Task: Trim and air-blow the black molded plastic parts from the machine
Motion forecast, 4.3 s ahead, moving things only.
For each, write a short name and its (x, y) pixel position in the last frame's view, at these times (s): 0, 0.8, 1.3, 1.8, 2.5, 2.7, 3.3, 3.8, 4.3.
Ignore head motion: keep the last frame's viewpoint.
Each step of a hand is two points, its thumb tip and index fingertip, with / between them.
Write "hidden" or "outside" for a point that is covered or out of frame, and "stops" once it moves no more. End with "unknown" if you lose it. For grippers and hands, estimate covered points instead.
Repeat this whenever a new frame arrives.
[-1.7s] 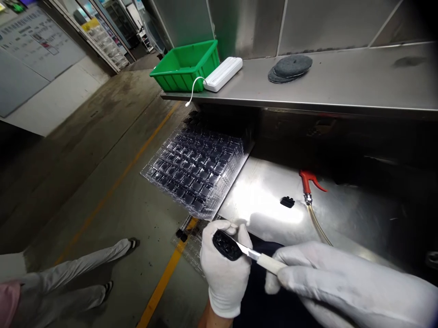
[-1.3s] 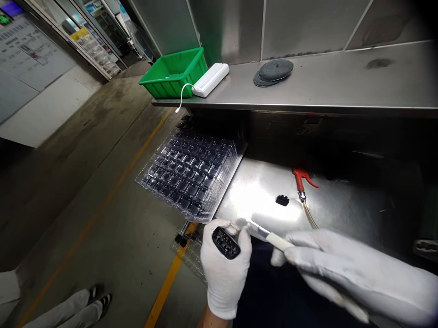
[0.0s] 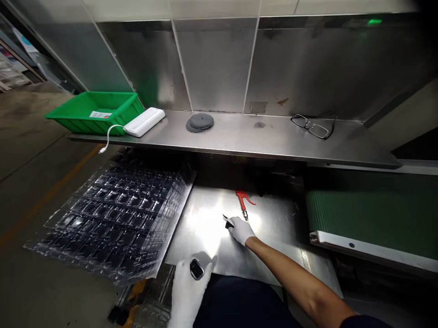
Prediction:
black molded plastic part: (196, 269) (205, 236) (208, 236) stops
black molded plastic part: (229, 225) (229, 225) (229, 225) (241, 207) (220, 255) (221, 259) (220, 251) (187, 251) (186, 271)
white-handled trimming knife: (230, 221) (257, 242) (288, 262) (318, 260) (254, 242) (251, 241) (261, 235) (243, 226) (219, 238)
left hand: (210, 262)/(199, 261) (207, 236)/(204, 234) unknown
right hand: (231, 227)/(230, 222) (254, 249)/(252, 244) (272, 272)/(268, 267) (284, 269)/(277, 269) (259, 243)/(252, 261) (256, 244)/(251, 263) (253, 244)/(250, 259) (242, 238)/(240, 236) (242, 208)/(247, 201)

